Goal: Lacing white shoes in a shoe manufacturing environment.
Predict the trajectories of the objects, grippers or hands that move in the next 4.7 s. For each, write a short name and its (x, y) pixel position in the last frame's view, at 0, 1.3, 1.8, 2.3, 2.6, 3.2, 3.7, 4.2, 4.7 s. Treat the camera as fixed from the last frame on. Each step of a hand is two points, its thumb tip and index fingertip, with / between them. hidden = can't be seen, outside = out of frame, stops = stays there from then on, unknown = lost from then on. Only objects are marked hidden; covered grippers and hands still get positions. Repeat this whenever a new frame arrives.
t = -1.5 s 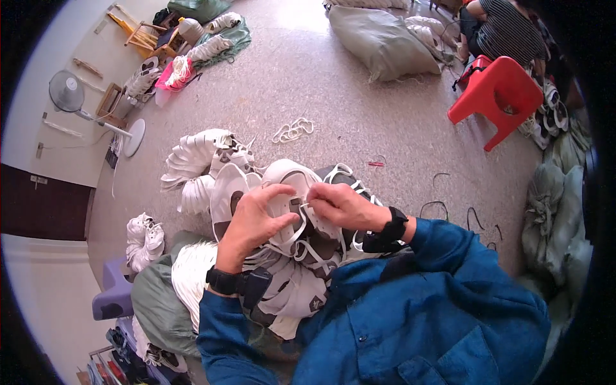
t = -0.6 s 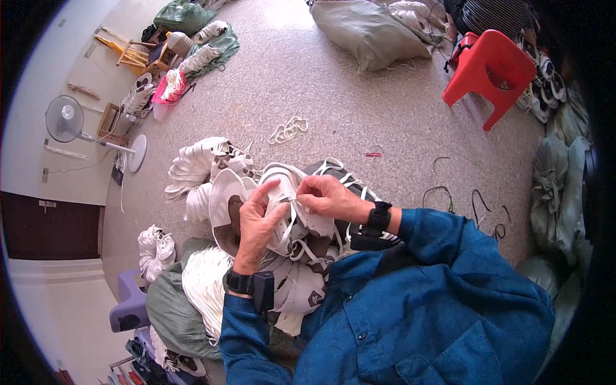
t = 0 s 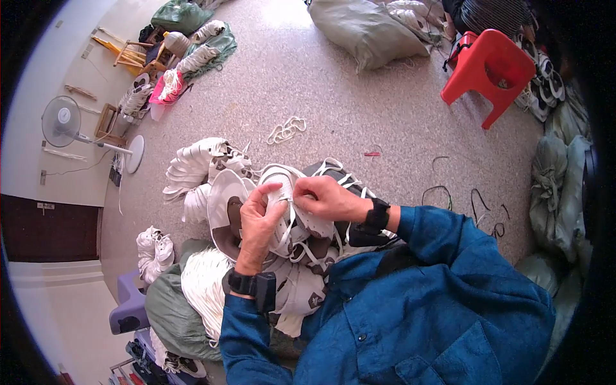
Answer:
white sneaker upper: (287, 204) (281, 214) (268, 205) (296, 202) (296, 202) (296, 202) (305, 201) (275, 199) (271, 205)
white shoelace: (292, 214) (253, 190) (252, 197) (272, 168) (274, 172) (340, 165) (332, 187) (296, 180) (280, 182)
left hand: (287, 201)/(282, 183) (258, 205)/(250, 188) (232, 214)/(242, 211) (245, 235)/(254, 230) (214, 238)/(218, 236) (289, 181)/(295, 177) (296, 182)/(299, 180) (267, 203)/(261, 183) (269, 196)/(266, 186)
right hand: (298, 201)/(299, 198) (224, 173)/(228, 168) (273, 195)/(270, 193) (289, 99)/(283, 111) (324, 118)/(317, 130) (393, 127)/(383, 134) (361, 174)/(357, 182) (309, 232)/(306, 190) (299, 199)/(297, 190)

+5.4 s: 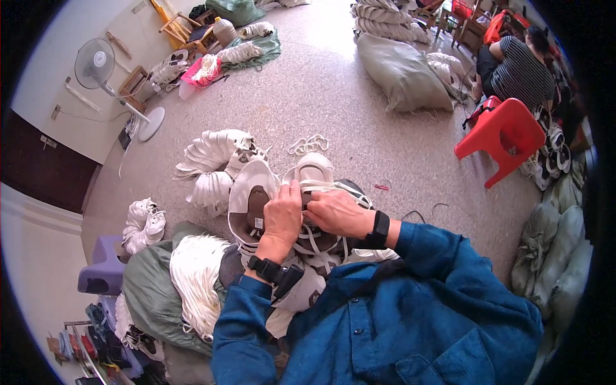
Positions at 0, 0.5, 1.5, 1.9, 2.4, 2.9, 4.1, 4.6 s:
white shoelace: (320, 188) (314, 185) (317, 204) (312, 198) (290, 201) (300, 205) (296, 208) (311, 205)
left hand: (296, 200)/(295, 186) (293, 196)/(294, 194) (307, 219)/(305, 212) (284, 231)/(284, 226) (254, 242)/(257, 236) (255, 241)/(261, 237) (337, 241)/(328, 228) (329, 234)/(328, 232)
right hand: (311, 215)/(321, 214) (304, 204)/(311, 201) (351, 210)/(357, 225) (335, 167)/(327, 162) (272, 228)/(270, 225) (274, 243)/(272, 238) (309, 220)/(305, 231) (336, 193)/(337, 189)

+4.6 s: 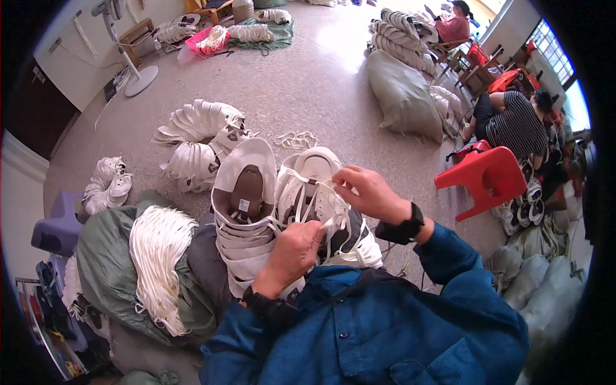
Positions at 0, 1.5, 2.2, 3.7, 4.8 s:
white shoelace: (310, 197) (299, 197) (304, 201) (291, 219) (284, 229)
left hand: (325, 231)/(322, 229) (327, 228)/(324, 227) (303, 225)/(311, 235) (244, 260)/(265, 270) (251, 262)/(272, 270)
right hand: (339, 191)/(339, 188) (298, 173)/(299, 170) (308, 159)/(319, 157) (343, 175)/(340, 170) (303, 153)/(315, 146)

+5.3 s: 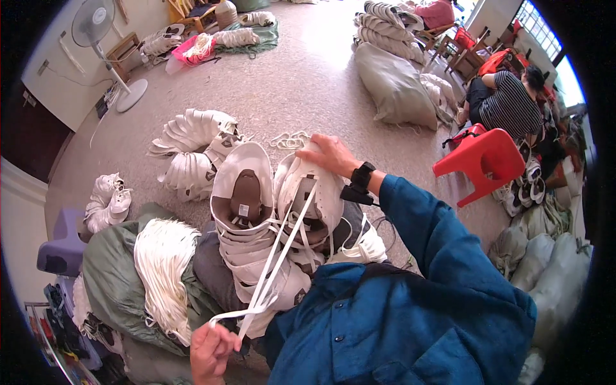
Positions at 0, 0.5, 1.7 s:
white shoelace: (275, 258) (282, 269) (377, 239)
left hand: (215, 328)/(231, 341) (228, 353)/(255, 363) (405, 372)/(400, 351)
right hand: (297, 154)/(309, 147) (322, 177)/(329, 158) (348, 212)/(344, 208)

